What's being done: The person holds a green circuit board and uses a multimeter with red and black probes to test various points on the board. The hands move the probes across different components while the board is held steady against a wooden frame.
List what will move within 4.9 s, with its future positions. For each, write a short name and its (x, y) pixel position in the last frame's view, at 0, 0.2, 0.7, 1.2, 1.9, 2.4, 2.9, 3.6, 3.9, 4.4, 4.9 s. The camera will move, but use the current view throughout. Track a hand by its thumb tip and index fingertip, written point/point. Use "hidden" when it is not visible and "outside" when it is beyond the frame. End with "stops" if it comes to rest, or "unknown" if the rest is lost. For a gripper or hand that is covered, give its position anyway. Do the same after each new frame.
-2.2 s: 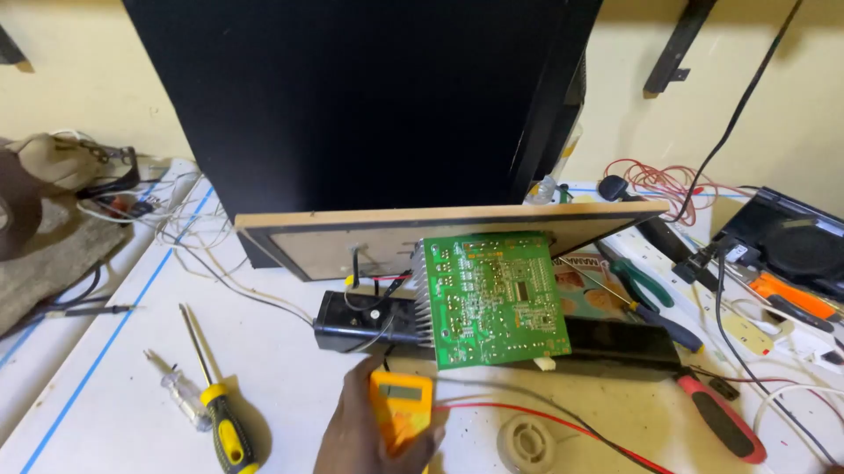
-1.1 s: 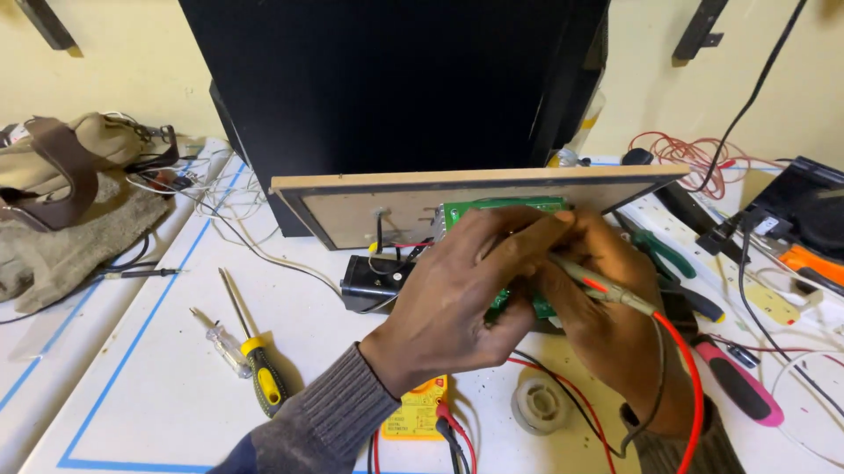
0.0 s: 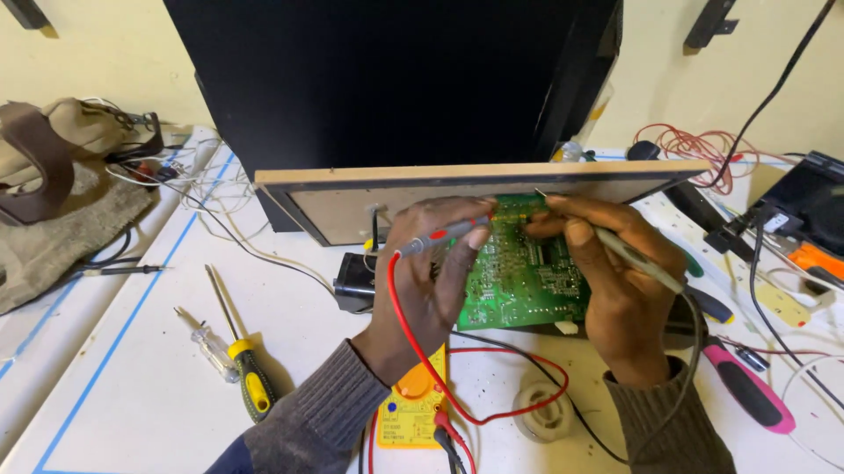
yellow multimeter: (414, 391) (414, 391) (414, 391) (414, 391) (414, 391) (414, 391) (414, 391) (676, 400) (642, 296) stops
red-lead multimeter probe: (446, 233) (450, 237) (453, 246) (462, 255) (435, 235) (431, 228) (413, 212) stops
black-lead multimeter probe: (620, 246) (610, 248) (608, 257) (587, 289) (571, 321) (542, 324) (544, 442) outside (707, 369) (729, 318) (717, 293)
left hand: (481, 235)/(489, 212) (486, 239)/(494, 215) (485, 248)/(497, 222) (499, 258)/(508, 236) (479, 241)/(487, 228) (480, 237)/(483, 230) (456, 221)/(462, 204) (457, 217)/(471, 202) stops
right hand: (574, 221)/(557, 202) (568, 227)/(552, 199) (543, 235)/(549, 210) (530, 256)/(539, 231) (535, 303)/(511, 253) (503, 297)/(479, 263) (507, 421)/(479, 386) outside/(733, 460) (660, 347)/(667, 315) (682, 289)/(676, 286) (658, 281)/(661, 268)

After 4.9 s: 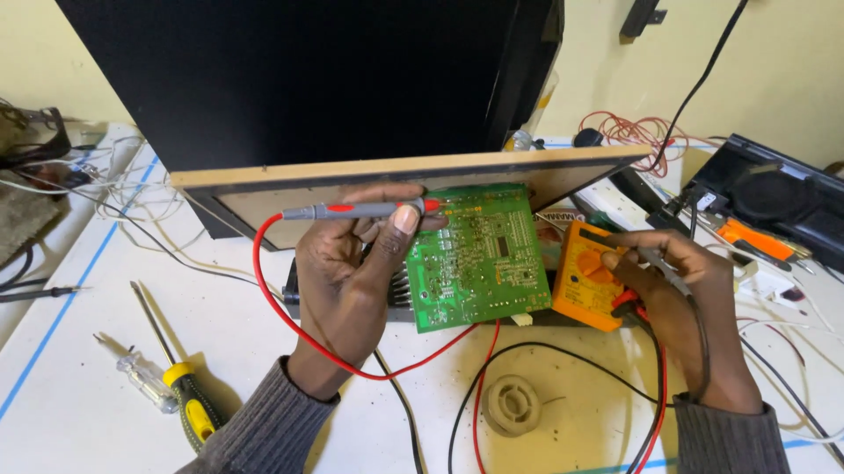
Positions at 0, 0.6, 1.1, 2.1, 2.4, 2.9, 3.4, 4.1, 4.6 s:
yellow multimeter: (589, 276) (591, 278) (591, 278) (594, 282) (597, 282) (589, 275) (589, 275) (609, 389) (669, 357)
red-lead multimeter probe: (359, 209) (367, 210) (367, 214) (365, 214) (365, 215) (366, 217) (384, 232) (391, 238) (393, 237)
black-lead multimeter probe: (661, 267) (717, 293) (702, 350) (633, 259) (634, 260) (680, 261) (585, 256) (631, 410) (717, 388)
left hand: (411, 212)/(421, 195) (416, 212)/(430, 207) (419, 213)/(430, 205) (417, 213)/(426, 201) (416, 216)/(424, 201) (420, 216)/(431, 209) (440, 229)/(443, 214) (447, 230)/(451, 216) (444, 227)/(451, 220)
right hand: (608, 260)/(610, 247) (676, 275)/(666, 269) (675, 338)/(671, 313) (606, 267)/(595, 271) (601, 270)/(605, 283) (628, 251)/(618, 242) (564, 239)/(551, 222) (632, 416)/(618, 405) (659, 413)/(651, 373)

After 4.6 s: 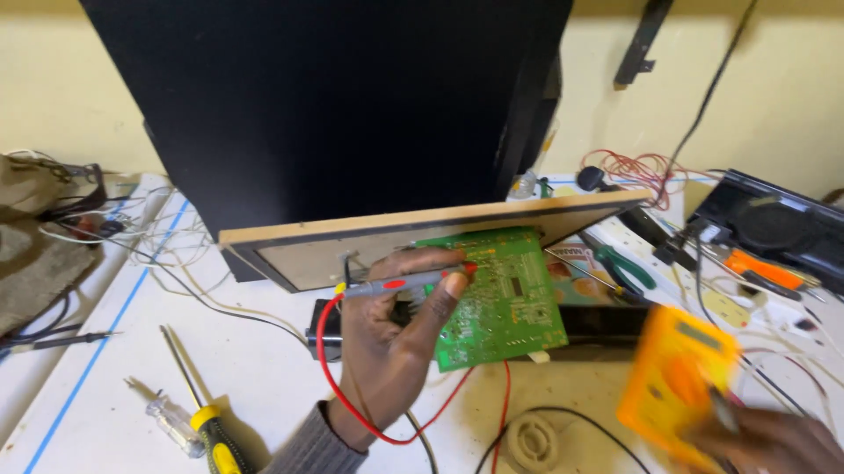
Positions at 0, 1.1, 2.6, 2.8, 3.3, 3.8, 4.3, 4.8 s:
yellow multimeter: (678, 387) (613, 310) (628, 334) (620, 319) (651, 310) stops
red-lead multimeter probe: (409, 280) (404, 283) (423, 297) (426, 298) (439, 337) (441, 330) (435, 326) (361, 275)
black-lead multimeter probe: (728, 417) (770, 369) (700, 409) (684, 376) (695, 411) (567, 368) (562, 367) (546, 295)
left hand: (456, 271)/(461, 263) (458, 276)/(457, 258) (478, 292)/(476, 270) (480, 294)/(480, 272) (497, 315)/(486, 302) (496, 316)/(488, 309) (492, 315)/(482, 310) (405, 264)/(408, 252)
right hand: (673, 445)/(662, 403) (720, 344)/(704, 292) (631, 381)/(644, 364) (623, 361)/(633, 351) (662, 377)/(689, 339) (539, 353)/(540, 335) (528, 348)/(531, 331) (499, 281)/(509, 262)

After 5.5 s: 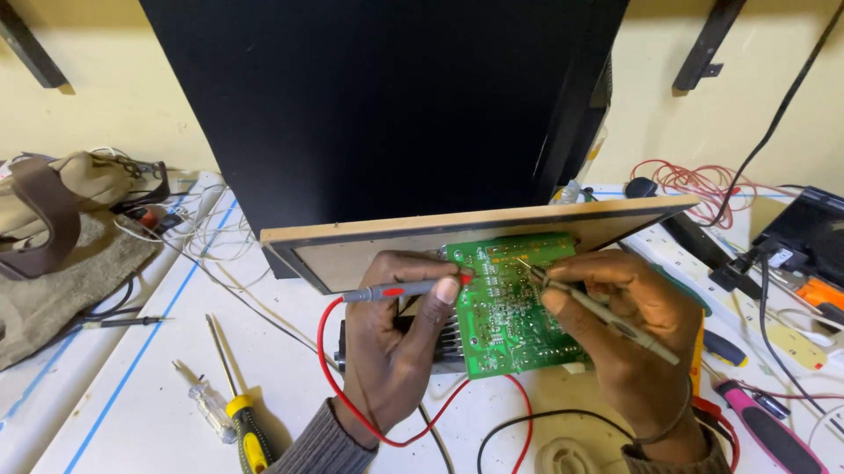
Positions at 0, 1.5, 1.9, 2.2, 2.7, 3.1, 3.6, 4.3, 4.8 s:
red-lead multimeter probe: (406, 288) (428, 311) (425, 307) (445, 316) (450, 316) (450, 316) (449, 310) (445, 303) (451, 307)
black-lead multimeter probe: (608, 316) (630, 344) (627, 331) (630, 342) (628, 340) (626, 340) (624, 343) (630, 337) (631, 340)
left hand: (448, 281)/(454, 276) (482, 308)/(482, 307) (479, 303)/(476, 299) (497, 314)/(497, 301) (499, 314)/(500, 308) (498, 312)/(505, 311) (500, 307)/(506, 315) (496, 305)/(507, 306) (499, 308)/(505, 305)
right hand: (551, 297)/(561, 274) (562, 327)/(565, 325) (575, 312)/(567, 299) (573, 324)/(568, 326) (567, 326)/(567, 327) (563, 322)/(566, 326) (559, 321)/(564, 324) (573, 318)/(576, 326) (572, 321)/(578, 327)

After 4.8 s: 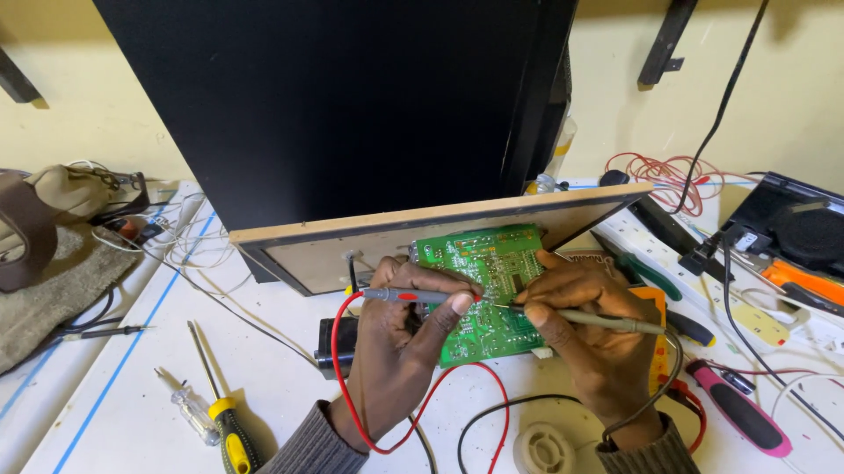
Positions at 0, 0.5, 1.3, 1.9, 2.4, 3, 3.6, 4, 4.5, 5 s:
red-lead multimeter probe: (419, 296) (423, 294) (418, 292) (418, 291) (431, 292) (422, 279) stops
right hand: (535, 304)/(541, 310) (532, 301)/(536, 304) (533, 298)/(540, 306) (532, 299)/(539, 304) (532, 298)/(538, 302) (535, 297)/(545, 303) (525, 298)/(534, 305) (522, 296)/(534, 304) stops

